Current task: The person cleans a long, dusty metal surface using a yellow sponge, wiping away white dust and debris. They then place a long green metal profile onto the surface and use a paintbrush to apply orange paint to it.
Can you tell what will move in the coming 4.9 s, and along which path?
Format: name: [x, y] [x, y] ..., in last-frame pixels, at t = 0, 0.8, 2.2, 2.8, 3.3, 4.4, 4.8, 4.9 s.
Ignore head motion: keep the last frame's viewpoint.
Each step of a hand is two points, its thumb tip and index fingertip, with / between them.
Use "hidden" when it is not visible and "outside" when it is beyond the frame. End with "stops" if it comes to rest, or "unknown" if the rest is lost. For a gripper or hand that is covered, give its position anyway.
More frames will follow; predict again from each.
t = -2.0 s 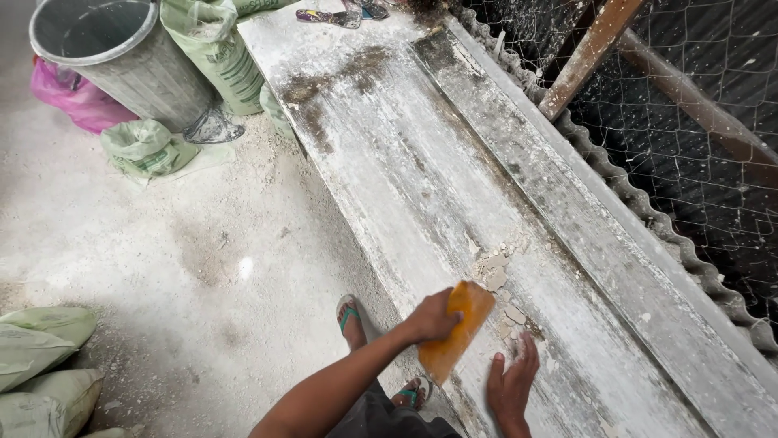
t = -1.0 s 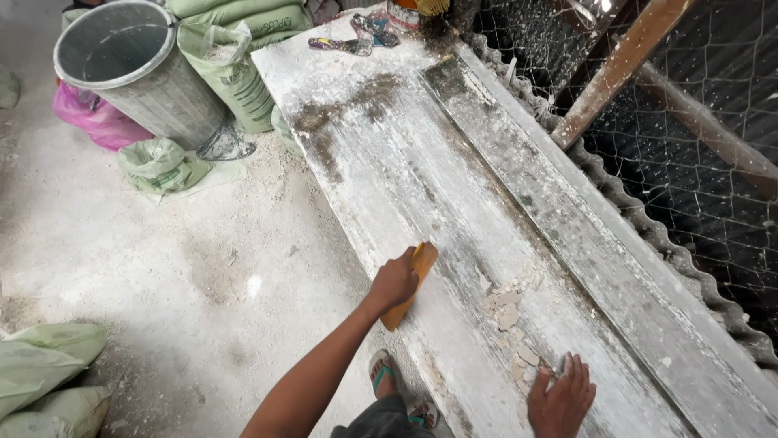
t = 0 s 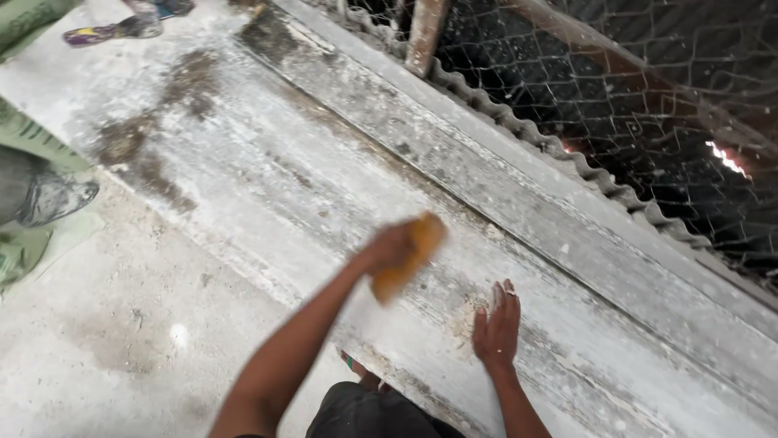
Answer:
yellow-orange plastic scraper: [408, 257] [378, 238] [351, 345] [362, 329] [369, 311] [341, 348] [409, 355] [400, 349]
left hand: [421, 236]/[422, 237] [373, 255]/[373, 244] [357, 333]/[346, 315] [367, 333]/[359, 314] [366, 327]/[364, 309] [330, 340]/[314, 307] [404, 340]/[390, 305] [401, 334]/[389, 298]
right hand: [482, 310]/[497, 285] [495, 295]/[505, 280] [493, 355]/[496, 340] [504, 344]/[499, 353] [484, 348]/[480, 328] [535, 364]/[540, 358] [528, 388]/[542, 363] [529, 387]/[542, 363]

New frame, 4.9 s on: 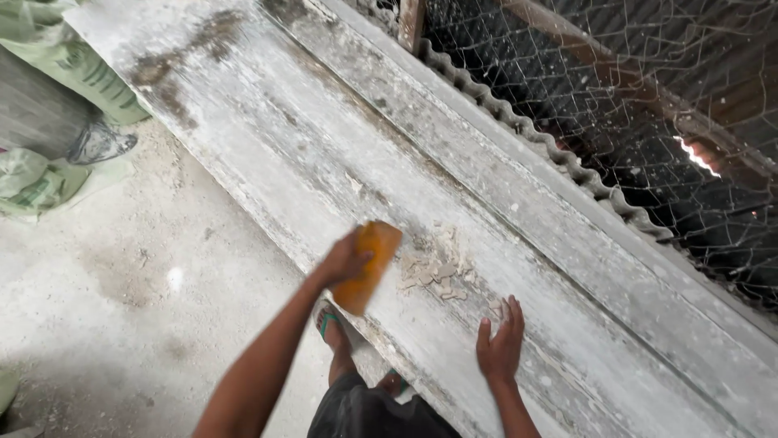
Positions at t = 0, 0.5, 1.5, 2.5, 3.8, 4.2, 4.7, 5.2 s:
yellow-orange plastic scraper: [367, 266] [380, 238] [433, 254] [424, 294] [409, 335] [379, 330] [412, 337] [399, 338]
left hand: [368, 249]/[363, 224] [377, 232]/[377, 212] [438, 246]/[442, 223] [431, 284]/[429, 264] [405, 323]/[402, 296] [375, 321]/[364, 292] [407, 331]/[402, 303] [394, 326]/[391, 304]
right hand: [486, 321]/[503, 303] [484, 319]/[498, 302] [510, 355]/[532, 337] [502, 355]/[522, 336] [498, 355]/[513, 330] [497, 358]/[514, 334] [505, 369]/[519, 340] [495, 391]/[503, 362]

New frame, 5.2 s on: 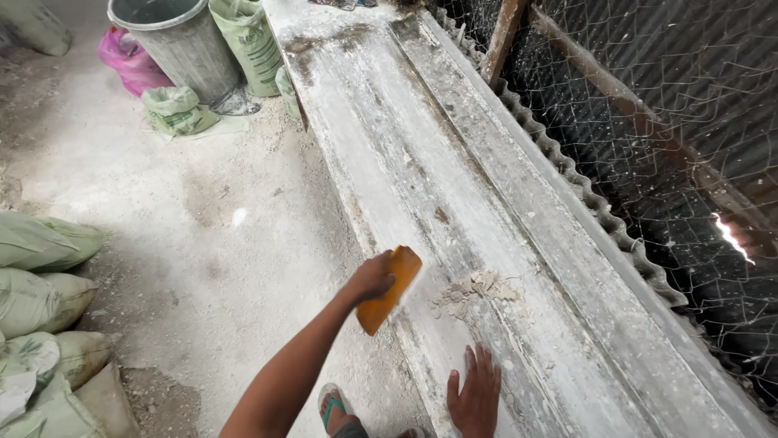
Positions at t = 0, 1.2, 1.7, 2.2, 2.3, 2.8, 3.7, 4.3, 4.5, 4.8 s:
yellow-orange plastic scraper: [389, 290] [393, 296] [430, 340] [415, 292] [432, 284] [401, 296] [441, 291] [447, 264] [480, 326] [470, 323]
pile of plaster flakes: [478, 293] [478, 293] [478, 293] [478, 293] [478, 293] [478, 293] [478, 293] [478, 293] [490, 346] [491, 354]
left hand: [389, 275]/[393, 260] [395, 286]/[401, 272] [425, 322]/[430, 305] [409, 289]/[419, 272] [416, 294]/[425, 283] [404, 280]/[405, 262] [445, 276]/[450, 260] [452, 260]/[466, 248] [485, 317]/[508, 308] [484, 318]/[497, 304]
right hand: [455, 377]/[471, 352] [459, 378]/[476, 354] [460, 379]/[477, 356] [458, 378]/[476, 356] [458, 380]/[476, 357] [465, 386]/[480, 364] [487, 394]/[511, 381] [478, 394]/[503, 385] [473, 399]/[499, 391] [467, 400]/[495, 390]

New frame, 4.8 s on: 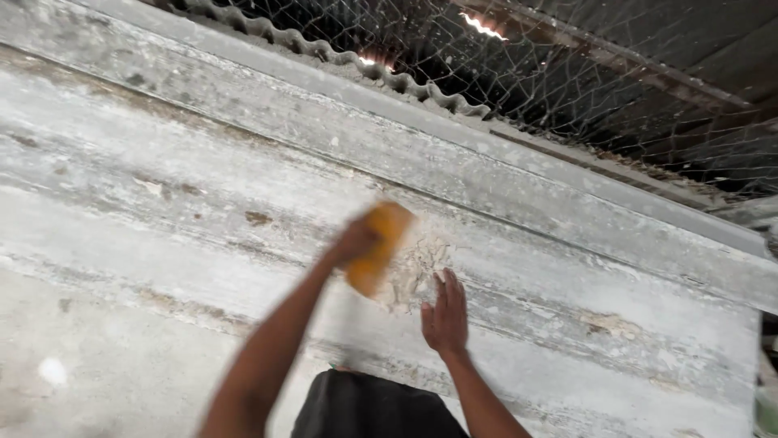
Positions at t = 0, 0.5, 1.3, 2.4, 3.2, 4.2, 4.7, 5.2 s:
yellow-orange plastic scraper: [379, 248] [343, 212] [396, 263] [388, 266] [371, 331] [290, 241] [511, 253] [414, 279]
pile of plaster flakes: [417, 264] [420, 283] [425, 288] [505, 302] stops
left hand: [386, 236]/[384, 211] [354, 214]/[348, 198] [395, 249]/[389, 234] [397, 260]/[384, 245] [376, 320]/[361, 314] [298, 231]/[289, 226] [500, 266]/[497, 255] [420, 265]/[401, 239]
right hand: [428, 305]/[437, 276] [425, 306]/[435, 279] [457, 305]/[465, 279] [513, 317]/[523, 293] [510, 313]/[519, 289] [532, 327]/[537, 308] [535, 333]/[542, 314] [539, 335]/[547, 316]

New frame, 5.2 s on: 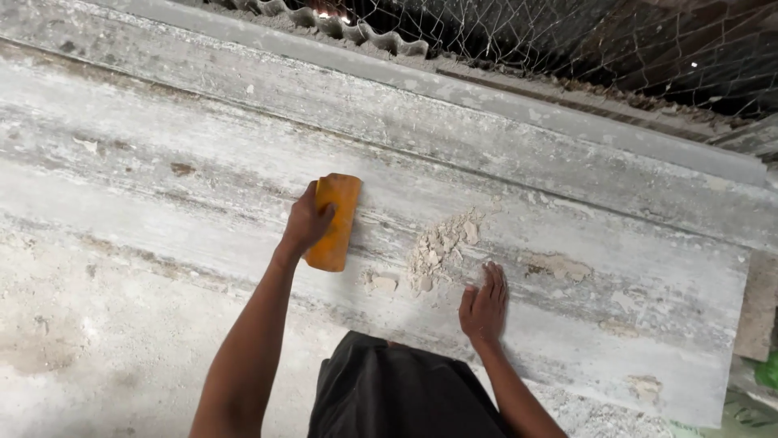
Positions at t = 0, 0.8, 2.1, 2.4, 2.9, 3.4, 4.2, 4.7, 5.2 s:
yellow-orange plastic scraper: [333, 221] [368, 209] [531, 238] [486, 230] [540, 250] [533, 237] [551, 251] [608, 262] [366, 268]
pile of plaster flakes: [442, 247] [442, 247] [547, 256] [588, 272] [588, 272] [588, 272] [588, 272] [635, 276] [629, 273]
left hand: [337, 206]/[319, 180] [372, 197]/[366, 172] [532, 221]/[523, 198] [508, 218]/[491, 193] [546, 232]/[531, 218] [534, 221]/[516, 199] [557, 232]/[542, 214] [610, 245]/[596, 228] [359, 255]/[342, 244]
right hand: [471, 282]/[484, 262] [475, 280]/[488, 261] [589, 299]/[603, 280] [594, 300]/[610, 277] [593, 296]/[616, 275] [605, 309]/[627, 295] [605, 312]/[632, 296] [603, 313]/[626, 295] [599, 308]/[629, 294]

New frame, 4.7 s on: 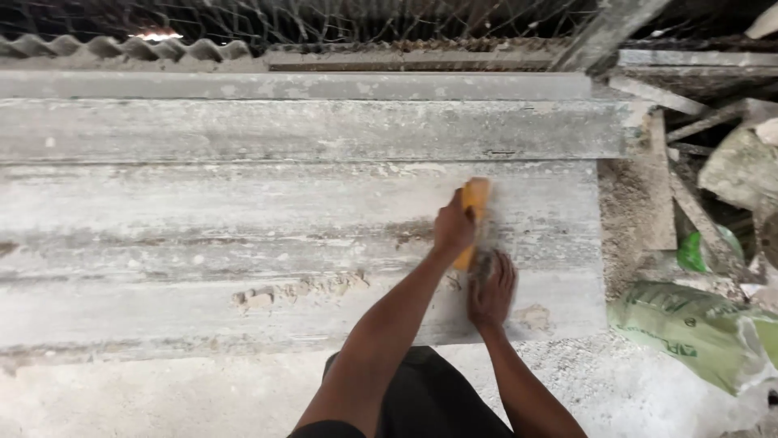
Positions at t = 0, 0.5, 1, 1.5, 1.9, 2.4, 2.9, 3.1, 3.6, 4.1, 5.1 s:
yellow-orange plastic scraper: [472, 221] [202, 286] [301, 282] [386, 257] [395, 254] [390, 297] [448, 303] [463, 292] [465, 311] [470, 326] [510, 318]
left hand: [467, 205]/[458, 190] [185, 274]/[169, 267] [295, 269]/[282, 261] [381, 245]/[375, 223] [402, 241]/[394, 229] [403, 280]/[384, 264] [453, 294]/[425, 285] [466, 284]/[432, 276] [471, 332]/[485, 324] [481, 341]/[490, 333] [522, 340]/[531, 336]
right hand: [472, 273]/[494, 250] [477, 267]/[501, 247] [372, 285]/[374, 261] [468, 293]/[481, 272] [535, 296]/[529, 288] [584, 273]/[586, 265] [563, 277]/[551, 271] [560, 275]/[552, 268] [582, 284]/[561, 280] [584, 283]/[562, 277] [614, 284]/[577, 278]

